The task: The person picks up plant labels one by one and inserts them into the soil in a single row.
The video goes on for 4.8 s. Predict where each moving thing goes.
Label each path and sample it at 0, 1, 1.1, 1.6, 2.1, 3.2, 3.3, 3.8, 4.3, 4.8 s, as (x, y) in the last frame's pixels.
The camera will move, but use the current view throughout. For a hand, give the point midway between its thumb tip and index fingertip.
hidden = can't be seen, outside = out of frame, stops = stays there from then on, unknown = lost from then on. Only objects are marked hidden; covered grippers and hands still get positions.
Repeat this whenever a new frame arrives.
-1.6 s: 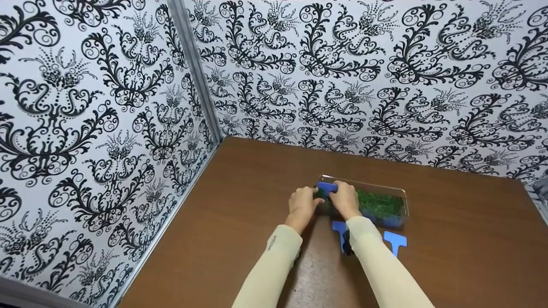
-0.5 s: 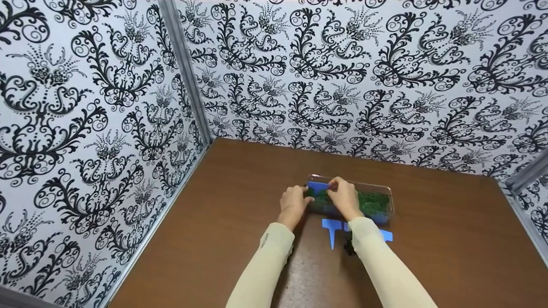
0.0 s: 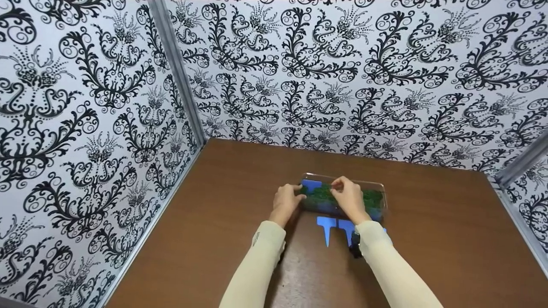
right hand: (333, 190) (338, 203) (338, 205) (337, 211) (336, 215) (335, 224) (335, 224) (333, 229) stops

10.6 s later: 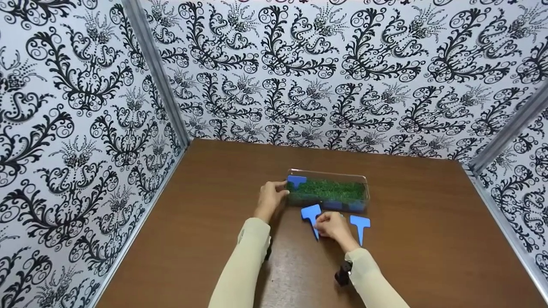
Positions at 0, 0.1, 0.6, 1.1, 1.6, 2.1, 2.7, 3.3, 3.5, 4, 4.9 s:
blue T-shaped plant label: (312, 216) (312, 214) (314, 212) (314, 210) (314, 208) (315, 206) (316, 205) (316, 204) (316, 203) (316, 200) (314, 195)
right hand: (317, 228) (317, 226) (320, 224) (319, 223) (320, 220) (320, 219) (320, 217) (321, 216) (321, 216) (320, 211) (319, 207)

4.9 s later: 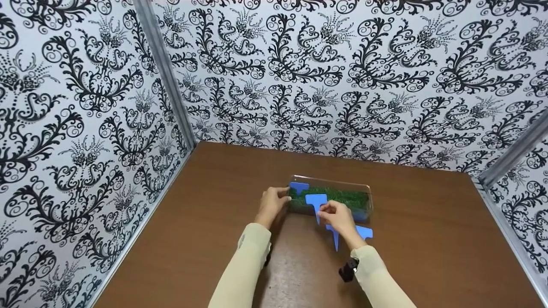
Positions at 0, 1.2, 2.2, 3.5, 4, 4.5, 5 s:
blue T-shaped plant label: (316, 203) (321, 194) (321, 186) stops
right hand: (320, 215) (324, 206) (324, 196) stops

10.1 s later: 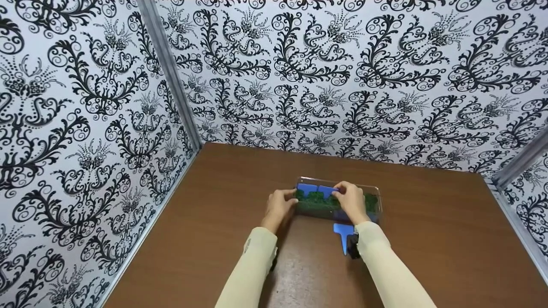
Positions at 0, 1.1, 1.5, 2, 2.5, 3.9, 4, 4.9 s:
right hand: (334, 193) (338, 192) (343, 193) (348, 195) (351, 198) (349, 208) (350, 210) (348, 219)

